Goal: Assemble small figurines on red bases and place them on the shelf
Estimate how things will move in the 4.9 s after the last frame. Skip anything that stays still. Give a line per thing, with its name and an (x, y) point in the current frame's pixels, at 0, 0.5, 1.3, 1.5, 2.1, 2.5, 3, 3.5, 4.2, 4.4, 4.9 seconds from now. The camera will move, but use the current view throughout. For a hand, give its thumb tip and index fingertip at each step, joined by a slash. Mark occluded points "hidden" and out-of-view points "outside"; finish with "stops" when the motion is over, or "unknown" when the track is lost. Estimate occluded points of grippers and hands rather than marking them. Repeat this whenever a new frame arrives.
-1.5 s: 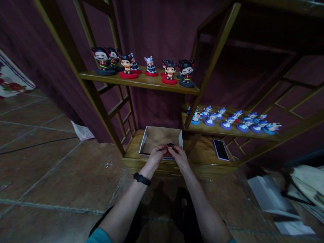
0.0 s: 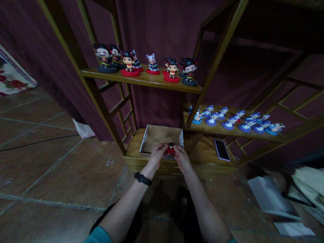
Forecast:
small black-haired figurine with red base: (171, 149) (171, 149) (170, 149) (170, 151) (173, 156) (176, 158) (182, 170) (192, 174) (176, 169) (177, 160) (161, 123)
left hand: (170, 145)/(170, 146) (170, 148)/(169, 146) (172, 154)/(173, 147) (172, 156)/(173, 150) (172, 162)/(173, 154) (173, 166)/(174, 153) (174, 182)/(177, 167) (181, 188)/(186, 171) (180, 182)/(180, 167) (181, 176)/(176, 153) (168, 149)/(161, 123)
right hand: (175, 146)/(172, 146) (174, 146)/(172, 146) (174, 147)/(172, 146) (174, 149)/(172, 147) (177, 155)/(175, 151) (179, 157)/(177, 151) (186, 169)/(180, 158) (197, 174)/(189, 158) (193, 187)/(184, 162) (190, 192)/(185, 158) (167, 148)/(172, 122)

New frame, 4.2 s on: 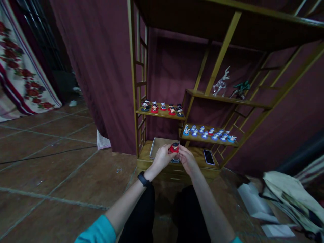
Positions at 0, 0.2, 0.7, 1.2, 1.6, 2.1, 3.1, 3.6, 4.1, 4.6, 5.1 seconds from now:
small black-haired figurine with red base: (174, 148) (174, 144) (170, 131) (165, 111) stops
left hand: (176, 153)/(176, 149) (176, 150)/(174, 144) (172, 137)/(169, 132) (167, 116)/(164, 112) (165, 113)/(162, 111) (163, 114)/(162, 111) (164, 112)/(161, 108) (163, 116)/(162, 109) (169, 138)/(173, 133) (167, 112)/(163, 105) (168, 112)/(162, 106)
right hand: (179, 150)/(177, 145) (177, 149)/(177, 143) (172, 137)/(173, 131) (166, 116)/(169, 113) (163, 113)/(166, 110) (164, 114)/(164, 111) (165, 120)/(167, 112) (169, 135)/(170, 124) (182, 180)/(178, 178) (184, 178)/(181, 177) (186, 181)/(183, 179)

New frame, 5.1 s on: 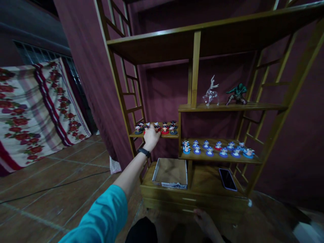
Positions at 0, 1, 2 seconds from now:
left hand: (160, 132)/(154, 126) (159, 132)/(153, 127) (168, 132)/(162, 126)

